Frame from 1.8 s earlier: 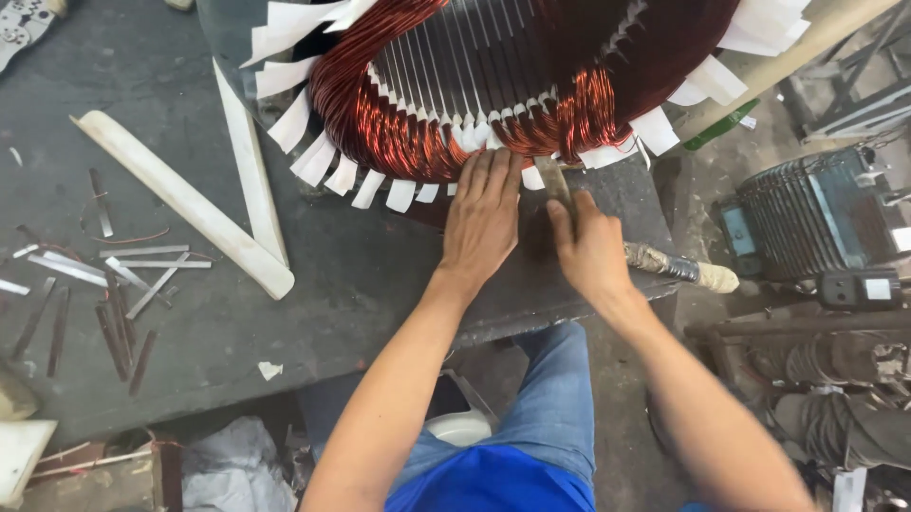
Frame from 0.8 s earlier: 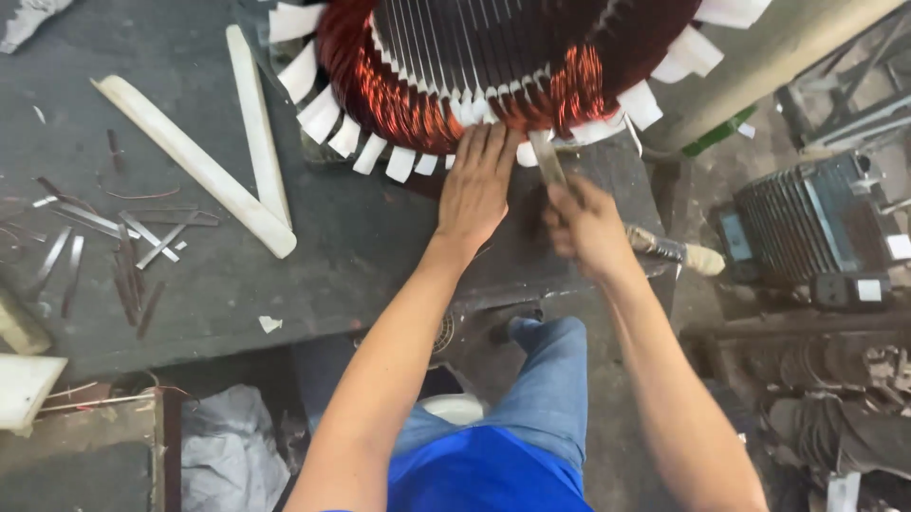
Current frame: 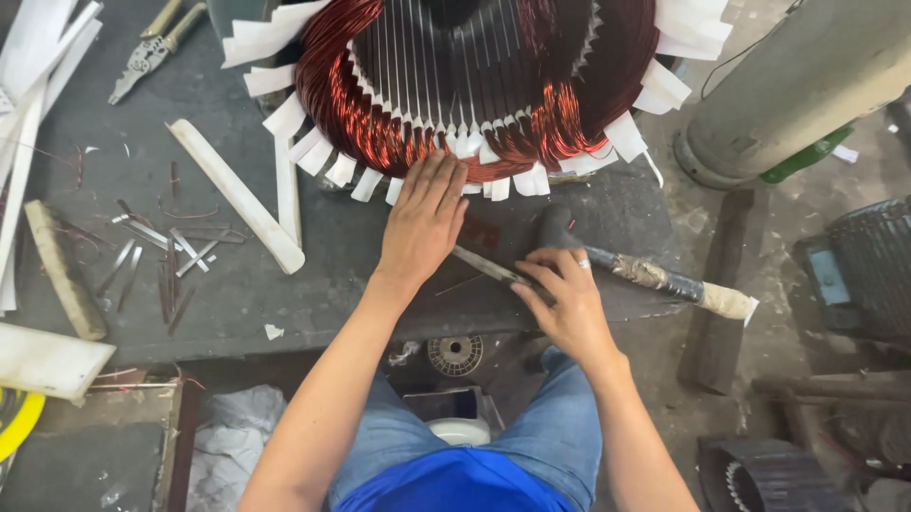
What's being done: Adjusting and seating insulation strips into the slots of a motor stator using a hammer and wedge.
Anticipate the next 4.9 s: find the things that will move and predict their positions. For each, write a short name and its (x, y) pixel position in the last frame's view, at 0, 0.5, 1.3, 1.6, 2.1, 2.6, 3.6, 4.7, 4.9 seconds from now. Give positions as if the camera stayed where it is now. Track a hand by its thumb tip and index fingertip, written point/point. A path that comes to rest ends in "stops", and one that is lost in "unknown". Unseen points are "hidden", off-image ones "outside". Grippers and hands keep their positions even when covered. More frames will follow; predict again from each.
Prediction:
flat tapered wedge tool: (501, 273) (501, 271) (505, 270) (505, 270) (504, 270) (507, 269) (548, 292) (521, 253) (500, 261)
left hand: (466, 201)/(464, 166) (460, 204)/(465, 168) (456, 208)/(466, 168) (455, 209)/(466, 167) (455, 209)/(465, 168) (454, 210)/(464, 168) (453, 191)/(462, 162) (460, 184)/(464, 165) (459, 181)/(465, 163)
right hand: (517, 283)/(519, 265) (536, 272)/(534, 277) (536, 270)/(537, 279) (538, 271)/(539, 278) (537, 271)/(538, 279) (537, 272)/(537, 280) (562, 307)/(554, 280) (525, 279)/(522, 254) (504, 281)/(503, 266)

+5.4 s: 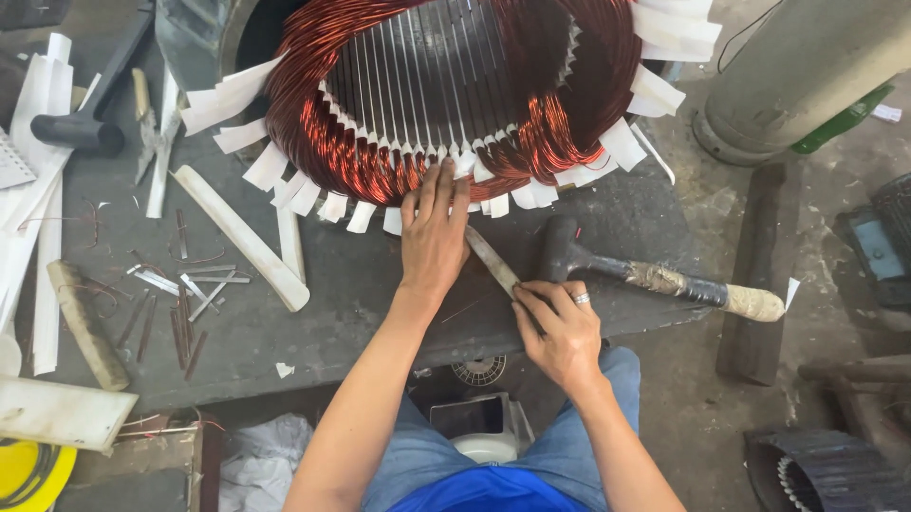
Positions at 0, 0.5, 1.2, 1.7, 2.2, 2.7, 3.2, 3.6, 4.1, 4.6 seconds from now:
flat tapered wedge tool: (503, 274) (506, 273) (508, 274) (512, 284) (517, 290) stops
left hand: (461, 210)/(463, 181) (454, 215)/(465, 182) (452, 216)/(466, 181) (454, 229)/(465, 172) (508, 156)/(533, 147) (506, 151)/(526, 143) (505, 190)/(515, 168) (511, 211)/(516, 196) (500, 214)/(515, 193) (525, 209)/(512, 194)
right hand: (517, 298)/(516, 290) (515, 299)/(516, 292) (513, 299)/(514, 293) (513, 307)/(517, 297) (578, 243)/(574, 229) (562, 210)/(558, 201) (549, 199)/(552, 200) (546, 208)/(555, 205) (555, 220)/(575, 200) (543, 207)/(543, 207)

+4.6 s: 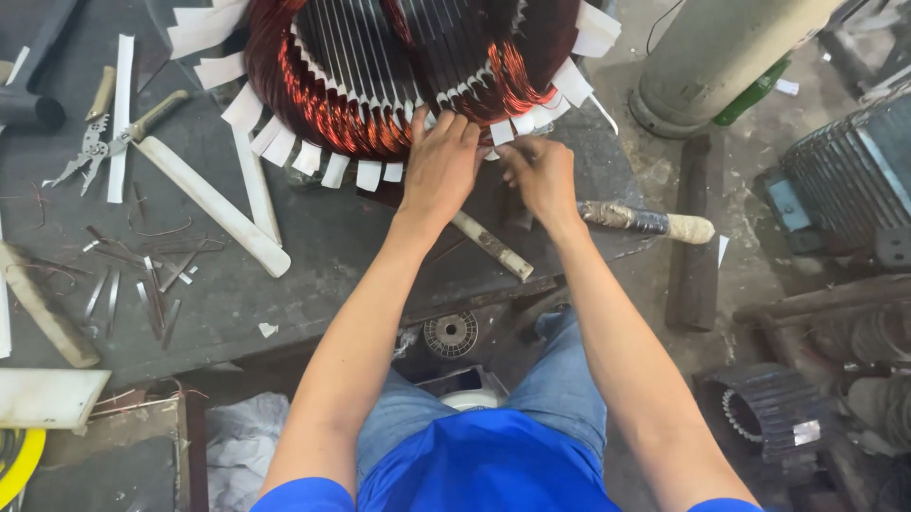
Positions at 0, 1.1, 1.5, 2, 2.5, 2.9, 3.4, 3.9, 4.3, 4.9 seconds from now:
long white folded insulation strip: (214, 205) (214, 205) (214, 205) (214, 205) (214, 205) (214, 205) (214, 205) (239, 187) (411, 196) (474, 220)
long white folded insulation strip: (255, 179) (255, 179) (255, 179) (255, 179) (255, 179) (255, 179) (255, 179) (250, 179) (328, 209) (331, 202)
left hand: (485, 153)/(472, 141) (465, 149)/(454, 124) (439, 149)/(420, 111) (441, 151)/(426, 130) (438, 150)/(425, 128) (435, 157)/(422, 134) (211, 254)/(212, 245) (295, 219)/(296, 231) (434, 271)/(442, 264) (368, 221)/(371, 226)
right hand: (501, 149)/(500, 150) (464, 167)/(460, 164) (461, 167)/(458, 164) (467, 165)/(462, 161) (466, 168)/(461, 164) (467, 164)/(463, 161) (267, 232)/(261, 205) (337, 267)/(315, 248) (428, 278)/(440, 236) (472, 254)/(471, 238)

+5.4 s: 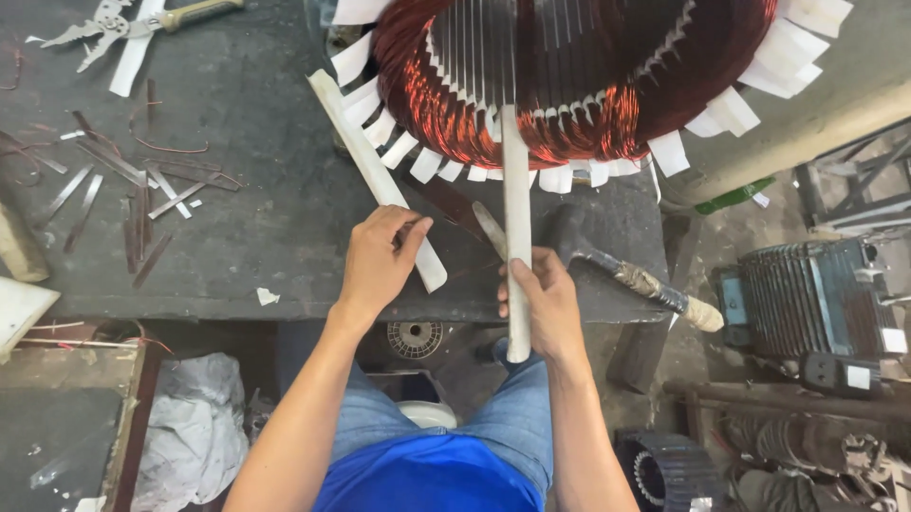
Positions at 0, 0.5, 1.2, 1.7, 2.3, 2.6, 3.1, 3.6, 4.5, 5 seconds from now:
flat tapered wedge tool: (494, 235) (494, 235) (494, 235) (494, 235) (494, 235) (494, 235) (499, 252) (503, 249) (517, 274) (517, 274)
long white folded insulation strip: (517, 232) (514, 233) (515, 232) (507, 177) (511, 132) (512, 122) (482, 64) (502, 66) (505, 59) (505, 59)
long white folded insulation strip: (377, 179) (373, 176) (374, 178) (376, 180) (347, 183) (347, 183) (347, 183) (347, 183) (482, 297) (459, 238)
left hand: (427, 220)/(424, 228) (427, 218)/(424, 227) (426, 220)/(424, 228) (428, 222)/(425, 229) (485, 153)/(499, 129) (511, 118)/(494, 115) (481, 73)/(486, 13) (466, 65)/(488, 34) (496, 303)/(472, 272) (483, 153)/(465, 107)
right hand: (510, 265)/(509, 252) (507, 263)/(509, 252) (509, 258)/(509, 245) (498, 196)/(506, 164) (486, 202)/(508, 162) (499, 249)/(513, 198) (540, 253)/(536, 240) (517, 256)/(513, 245) (496, 379)/(530, 326) (454, 305)/(481, 251)

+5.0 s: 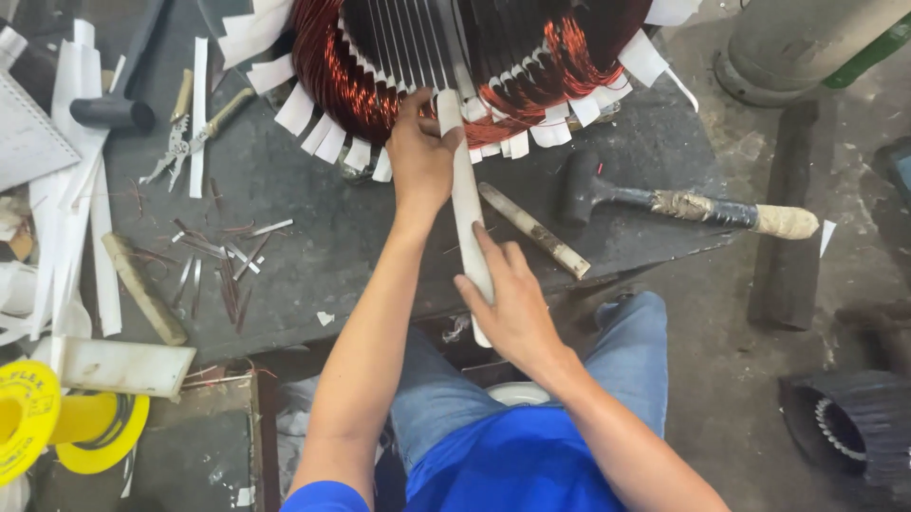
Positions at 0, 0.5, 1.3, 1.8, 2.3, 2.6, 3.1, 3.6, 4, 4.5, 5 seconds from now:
long white folded insulation strip: (467, 216) (438, 214) (434, 211) (439, 213) (437, 211) (429, 204) (451, 164) (455, 169) (457, 128) (463, 111) (435, 30)
left hand: (459, 130)/(430, 96) (453, 124)/(451, 89) (431, 97)/(444, 68) (427, 103)/(453, 77) (422, 104)/(450, 82) (422, 93)/(451, 75) (417, 66)/(426, 44) (440, 83)/(441, 60) (438, 67)/(443, 68) (453, 46)/(450, 9) (449, 46)/(455, 22)
right hand: (462, 279)/(476, 222) (430, 271)/(451, 219) (426, 262)/(442, 210) (442, 269)/(451, 214) (439, 260)/(443, 209) (435, 256)/(440, 208) (492, 191)/(478, 159) (475, 171)/(466, 136) (472, 150)/(467, 126) (483, 190)/(480, 155) (463, 137)/(464, 99)

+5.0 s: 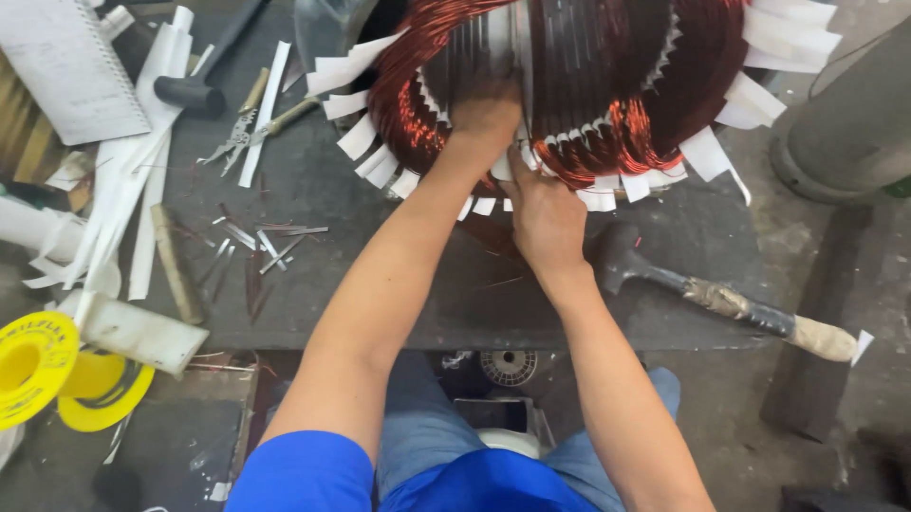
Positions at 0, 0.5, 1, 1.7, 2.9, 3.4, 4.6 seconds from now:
long white folded insulation strip: (501, 78) (501, 86) (499, 86) (496, 66) (482, 87) (486, 103) (486, 103)
left hand: (511, 95)/(521, 73) (512, 63)/(514, 40) (507, 80)/(516, 62) (511, 96)/(517, 71) (511, 165)/(525, 142) (532, 182)/(528, 156) (535, 190)/(532, 170)
right hand: (506, 185)/(515, 149) (537, 194)/(522, 122) (539, 183)/(521, 135) (534, 179)/(520, 148) (593, 217)/(592, 206) (586, 209)/(592, 207) (550, 213)/(549, 190)

